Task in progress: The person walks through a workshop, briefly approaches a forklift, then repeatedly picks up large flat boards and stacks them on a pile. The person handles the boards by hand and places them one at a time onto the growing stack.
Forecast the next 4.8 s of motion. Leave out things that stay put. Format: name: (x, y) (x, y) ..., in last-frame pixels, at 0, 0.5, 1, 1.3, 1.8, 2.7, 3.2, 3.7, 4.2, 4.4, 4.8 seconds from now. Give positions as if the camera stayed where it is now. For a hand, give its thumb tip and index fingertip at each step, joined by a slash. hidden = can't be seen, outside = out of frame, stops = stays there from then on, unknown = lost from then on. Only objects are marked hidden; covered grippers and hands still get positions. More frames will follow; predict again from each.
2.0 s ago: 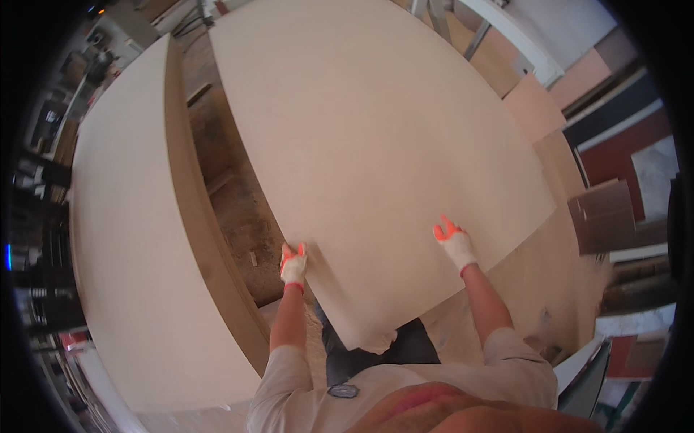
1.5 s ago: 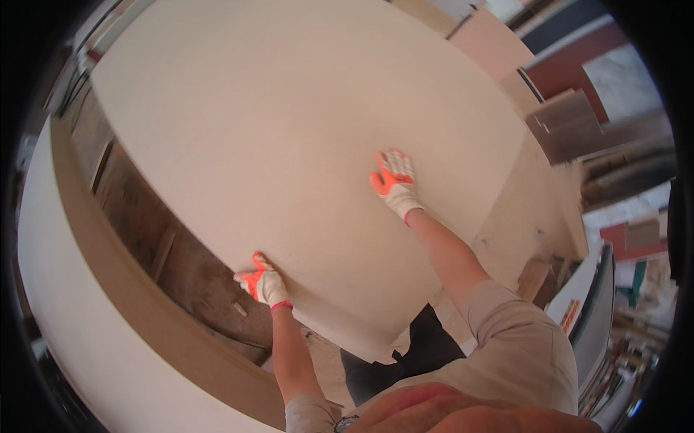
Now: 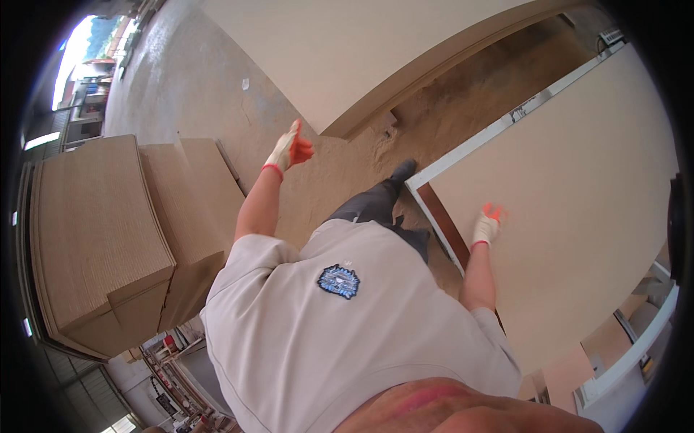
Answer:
large beige fibreboard sheet: (352, 38) (365, 49) (438, 61) (451, 72) (445, 113) (487, 185) (566, 268) (581, 229) (606, 216) (607, 218) (613, 220)
left hand: (296, 125)/(304, 146) (334, 143)/(336, 167) (344, 193)/(340, 203) (286, 169)/(289, 177) (293, 172)/(279, 163) (287, 135)/(283, 149) (368, 195)/(358, 199) (481, 147)/(468, 125) (513, 132)/(499, 115) (510, 133)/(497, 119) (518, 139)/(505, 125)
right hand: (487, 204)/(499, 205) (385, 157)/(378, 156) (467, 186)/(469, 183) (506, 281)/(505, 266) (478, 315)/(475, 300) (392, 305)/(394, 284) (446, 344)/(445, 326) (502, 277)/(514, 284) (535, 257)/(546, 266) (533, 259)/(544, 268) (537, 263)/(547, 272)

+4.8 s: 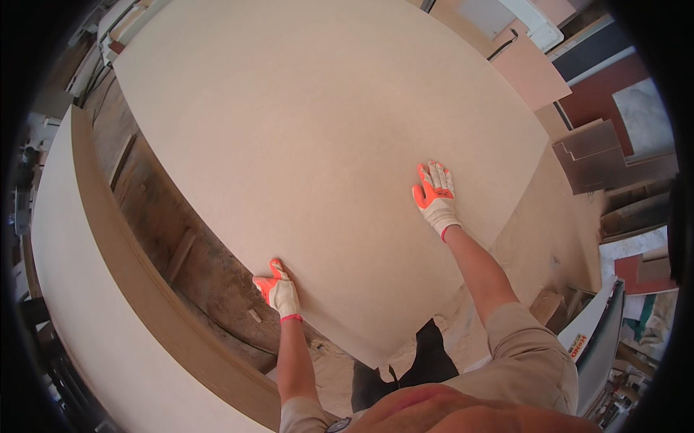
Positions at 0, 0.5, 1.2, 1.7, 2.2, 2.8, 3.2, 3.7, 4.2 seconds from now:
large beige fibreboard sheet: (331, 157) (367, 177) (328, 145) outside stops
large beige fibreboard sheet: (87, 309) (87, 309) (87, 309) (87, 309) (87, 309) (175, 402) (192, 348) (279, 369) (286, 413)
left hand: (275, 261)/(265, 275) (279, 271)/(270, 281) (273, 264)/(267, 277) (354, 372)/(352, 373) outside/(348, 430) (352, 405)/(371, 401) outside/(368, 428) outside outside
right hand: (417, 187)/(423, 167) (422, 193)/(428, 173) (422, 188)/(427, 168) (408, 171)/(414, 153) (359, 348)/(353, 336) (318, 368)/(319, 367) (382, 263)/(373, 250) (469, 220)/(449, 223) (486, 306)/(473, 305)

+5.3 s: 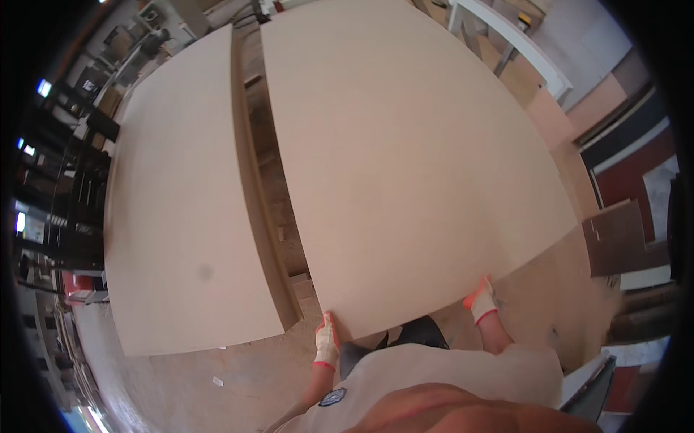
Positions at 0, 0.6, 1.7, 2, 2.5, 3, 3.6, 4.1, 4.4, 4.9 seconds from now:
large beige fibreboard sheet: (401, 162) (405, 140) (419, 149) (419, 149) (419, 149) (419, 149) (419, 149) (419, 149) hidden hidden
large beige fibreboard sheet: (179, 200) (179, 200) (179, 200) (179, 200) (265, 279) (320, 218) (358, 257) (389, 245) (403, 204) (403, 172)
left hand: (325, 311)/(336, 317) (334, 199)/(322, 207) (366, 296)/(361, 302) (285, 371)/(306, 371) (316, 319)/(336, 326) (342, 337)/(355, 342) (291, 418)/(295, 411) (300, 400)/(309, 385) (326, 366)/(339, 359) (306, 328)/(314, 311)
right hand: (484, 271)/(468, 269) (438, 185)/(447, 175) (454, 168)/(462, 157) (400, 218)/(394, 212) (322, 294)/(324, 299) (404, 214)/(403, 212) (513, 278)/(510, 284) (528, 293)/(526, 297) (468, 224)/(477, 210) (468, 186)/(475, 173)

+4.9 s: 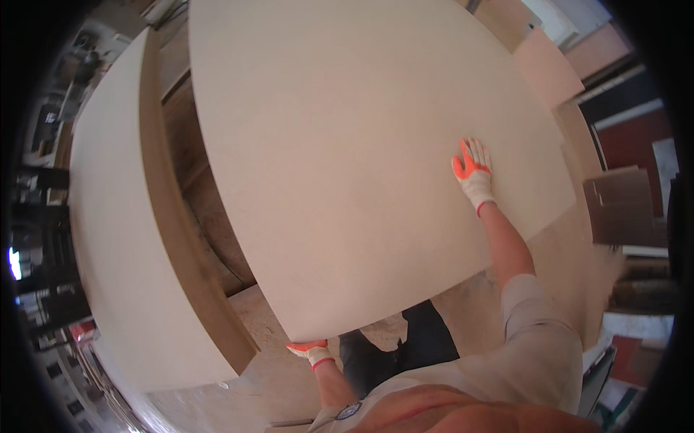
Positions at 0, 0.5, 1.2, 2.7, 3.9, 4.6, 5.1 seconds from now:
large beige fibreboard sheet: (363, 152) (368, 130) (375, 110) (135, 245) hidden hidden hidden
left hand: (284, 343)/(291, 322) (305, 306)/(308, 294) (294, 306)/(299, 290) (252, 409)/(262, 408) (154, 379)/(159, 378) (45, 309)/(45, 304) (48, 296)/(48, 293)
right hand: (456, 157)/(464, 139) (457, 122)/(464, 107) (457, 74)/(459, 61) (223, 320)/(214, 306) (126, 329)/(121, 322) (98, 332)/(99, 328) (81, 313)/(80, 309)

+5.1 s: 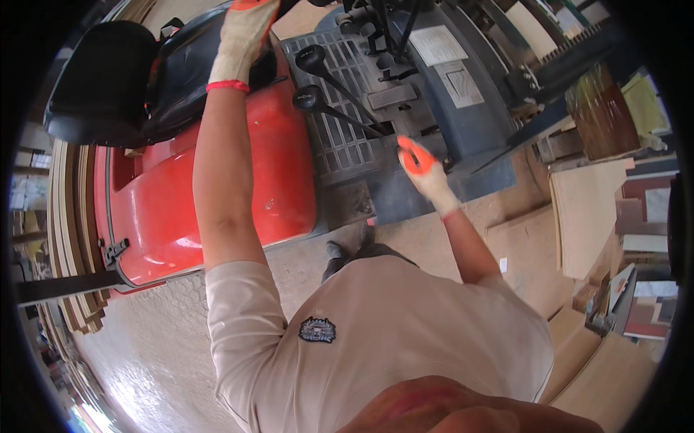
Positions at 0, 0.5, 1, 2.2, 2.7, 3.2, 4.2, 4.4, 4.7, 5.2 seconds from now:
large beige fibreboard sheet: (586, 211) (586, 211) (586, 211) (586, 211) (586, 211) (586, 211) (586, 211) (586, 211) (621, 184) (639, 197)
left hand: outside outside outside (519, 242)/(515, 239) (605, 246)/(610, 235) (601, 239)/(605, 228) (612, 230)/(608, 236) (623, 216)/(621, 214) (631, 217)/(628, 219) (632, 207)/(631, 208)
right hand: (402, 156)/(404, 143) (391, 106)/(403, 97) (395, 103)/(403, 100) (511, 324)/(507, 320) (505, 359)/(500, 360) (554, 319)/(549, 321) (627, 194)/(622, 193) (625, 196)/(619, 192) (622, 196)/(617, 193) (629, 198)/(627, 201)

